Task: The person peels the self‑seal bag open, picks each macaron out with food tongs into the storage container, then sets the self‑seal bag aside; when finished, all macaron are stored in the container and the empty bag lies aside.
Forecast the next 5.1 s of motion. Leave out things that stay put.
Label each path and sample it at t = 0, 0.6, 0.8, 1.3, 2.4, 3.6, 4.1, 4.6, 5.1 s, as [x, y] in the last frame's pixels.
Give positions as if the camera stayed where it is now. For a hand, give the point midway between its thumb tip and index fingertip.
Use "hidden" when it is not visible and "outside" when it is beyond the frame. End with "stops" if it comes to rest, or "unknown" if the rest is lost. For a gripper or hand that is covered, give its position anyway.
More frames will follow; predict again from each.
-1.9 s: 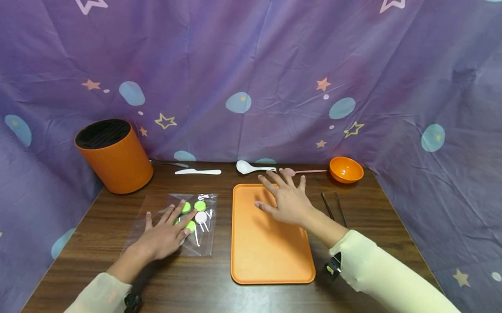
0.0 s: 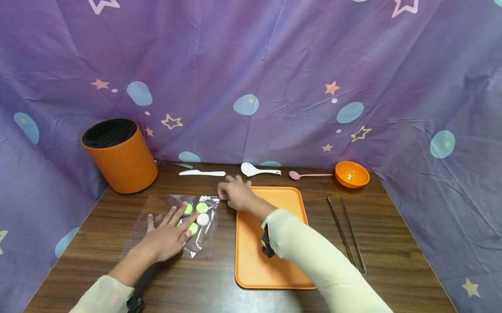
right hand: [235, 198] [225, 205] [227, 205] [223, 211] [223, 219] [225, 239] [233, 239] [234, 250] [257, 244]

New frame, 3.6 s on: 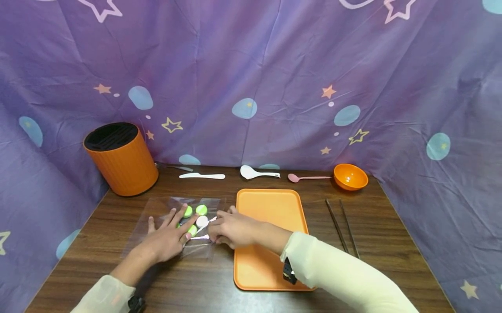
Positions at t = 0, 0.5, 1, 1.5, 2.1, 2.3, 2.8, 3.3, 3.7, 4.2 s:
metal food tongs: [344, 234] [344, 234] [344, 234] [344, 234] [344, 234] [344, 234] [348, 236] [348, 235] [343, 223] [330, 216]
right hand: [224, 240] [232, 241] [233, 251] [256, 245] [301, 231] [317, 226] [346, 226] [352, 231] [352, 225] [338, 216]

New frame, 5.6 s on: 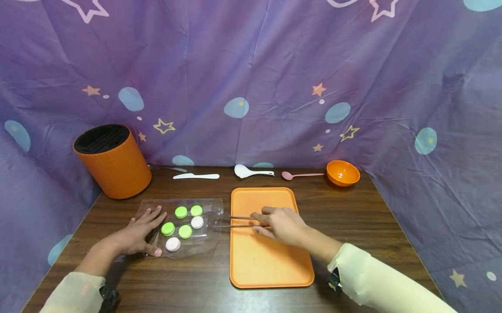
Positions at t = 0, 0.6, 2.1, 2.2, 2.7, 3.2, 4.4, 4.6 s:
metal food tongs: [245, 222] [230, 223] [261, 212] [264, 210] [271, 208] [271, 209] [238, 217] [231, 215]
pale pink macaron: [197, 223] [197, 223] [228, 207] [232, 205] [240, 201] stops
right hand: [259, 222] [245, 223] [274, 213] [277, 212] [284, 210] [284, 211] [253, 217] [245, 213]

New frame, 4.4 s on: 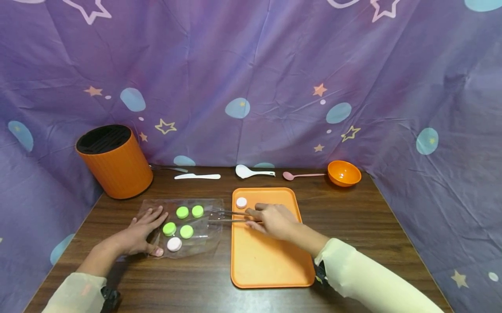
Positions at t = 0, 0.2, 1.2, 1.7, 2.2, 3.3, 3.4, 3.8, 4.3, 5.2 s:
metal food tongs: [239, 217] [232, 215] [237, 212] [255, 209] [273, 205] [286, 203] [281, 205] [258, 218] [234, 229] [230, 224]
green macaron: [198, 211] [198, 211] [204, 209] [222, 205] [244, 199] [254, 202] stops
right hand: [254, 217] [246, 214] [248, 212] [267, 210] [287, 207] [300, 206] [295, 206] [274, 218] [255, 227] [252, 223]

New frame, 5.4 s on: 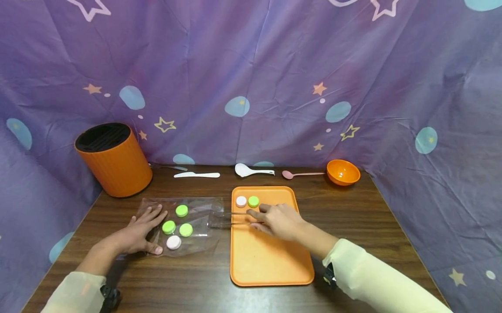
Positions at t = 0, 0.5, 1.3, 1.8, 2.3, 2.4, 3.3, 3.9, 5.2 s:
metal food tongs: [239, 219] [229, 224] [219, 228] [236, 221] [265, 210] [273, 207] [295, 209] [295, 205] [235, 225]
green macaron: [186, 230] [186, 230] [187, 229] [204, 219] [233, 205] [242, 200] [266, 199] stops
right hand: [256, 218] [248, 222] [235, 226] [252, 222] [280, 213] [289, 211] [309, 213] [311, 210] [251, 224]

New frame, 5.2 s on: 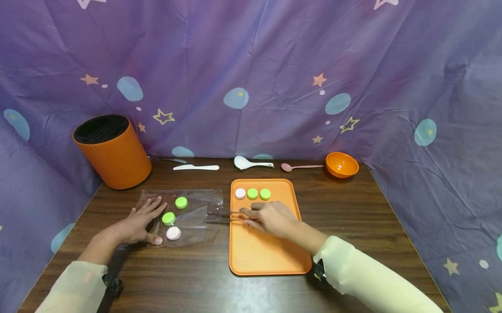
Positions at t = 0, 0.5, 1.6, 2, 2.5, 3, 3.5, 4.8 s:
metal food tongs: [234, 217] [216, 227] [210, 228] [220, 223] [237, 217] [256, 211] [270, 210] [249, 210]
pale pink macaron: [173, 233] [173, 233] [177, 231] [189, 224] [205, 215] [225, 206] [240, 205] [241, 206]
right hand: [250, 216] [235, 225] [228, 225] [239, 223] [255, 217] [272, 213] [285, 213] [265, 211]

